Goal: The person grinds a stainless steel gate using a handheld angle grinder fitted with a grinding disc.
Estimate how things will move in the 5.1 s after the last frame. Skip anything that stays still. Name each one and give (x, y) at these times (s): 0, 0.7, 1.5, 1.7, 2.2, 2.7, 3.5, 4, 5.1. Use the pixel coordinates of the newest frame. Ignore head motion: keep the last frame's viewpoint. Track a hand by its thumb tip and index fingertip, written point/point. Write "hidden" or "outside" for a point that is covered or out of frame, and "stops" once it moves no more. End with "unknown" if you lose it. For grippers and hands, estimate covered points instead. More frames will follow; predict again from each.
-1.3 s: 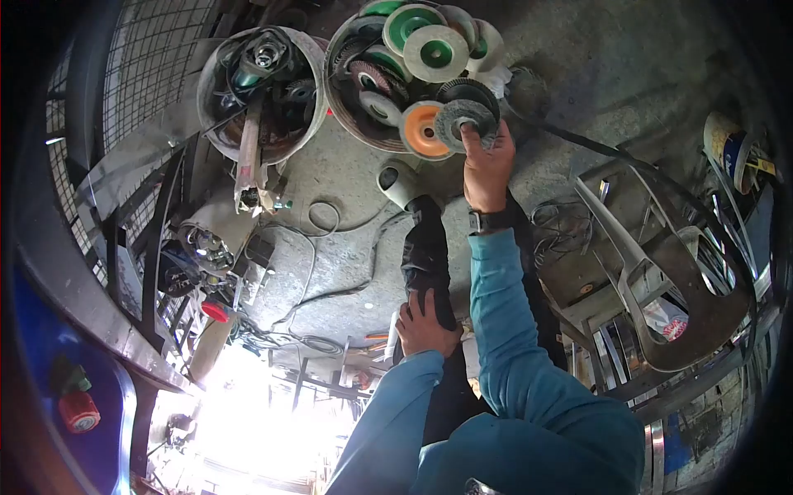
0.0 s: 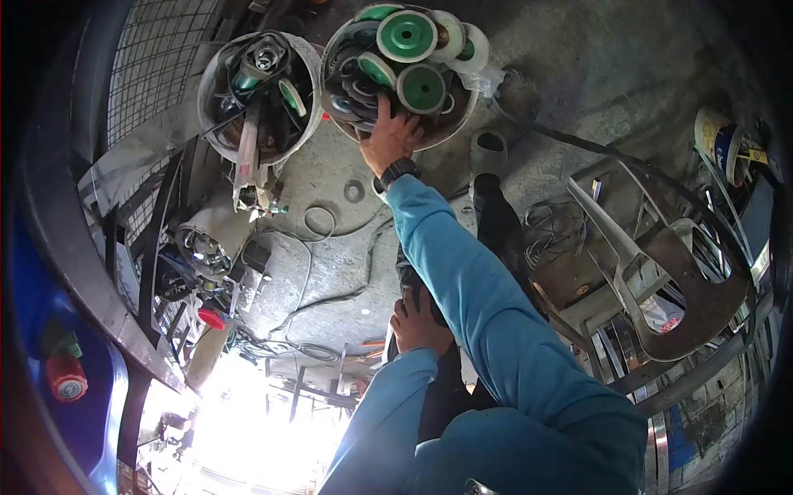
brown flap disc with metal hub: hidden (364, 158) (345, 196) (341, 193) (380, 103) (400, 105) (655, 234) (317, 439) (293, 452)
dark brown flap disc: hidden (388, 129) (382, 160) (382, 154) (432, 91) (363, 103) hidden hidden hidden
left hand: (456, 319)/(421, 288) (457, 327)/(423, 291) (451, 328)/(419, 291) (449, 329)/(418, 291) (446, 331)/(415, 293) (443, 332)/(410, 297) (403, 400)/(397, 382) (395, 414)/(404, 399) (295, 454)/(296, 451)
right hand: (370, 131)/(382, 97) (415, 168)/(413, 126) (395, 203)/(370, 209) (389, 195)/(363, 195) (401, 140)/(393, 106) (377, 133)/(384, 121) (654, 253)/(658, 221) (310, 442)/(286, 427) (263, 454)/(263, 451)

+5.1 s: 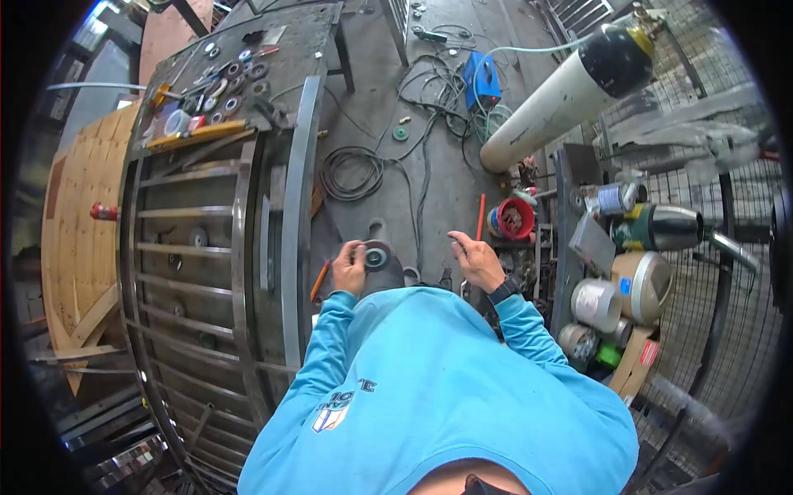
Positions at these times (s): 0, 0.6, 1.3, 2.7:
brown flap disc with metal hub: (375, 259) (391, 88) hidden outside
left hand: (364, 245)/(365, 244) (391, 71)/(392, 78) (438, 8)/(431, 13) outside
right hand: (454, 247)/(452, 236) (474, 134)/(480, 142) (486, 35)/(488, 40) outside

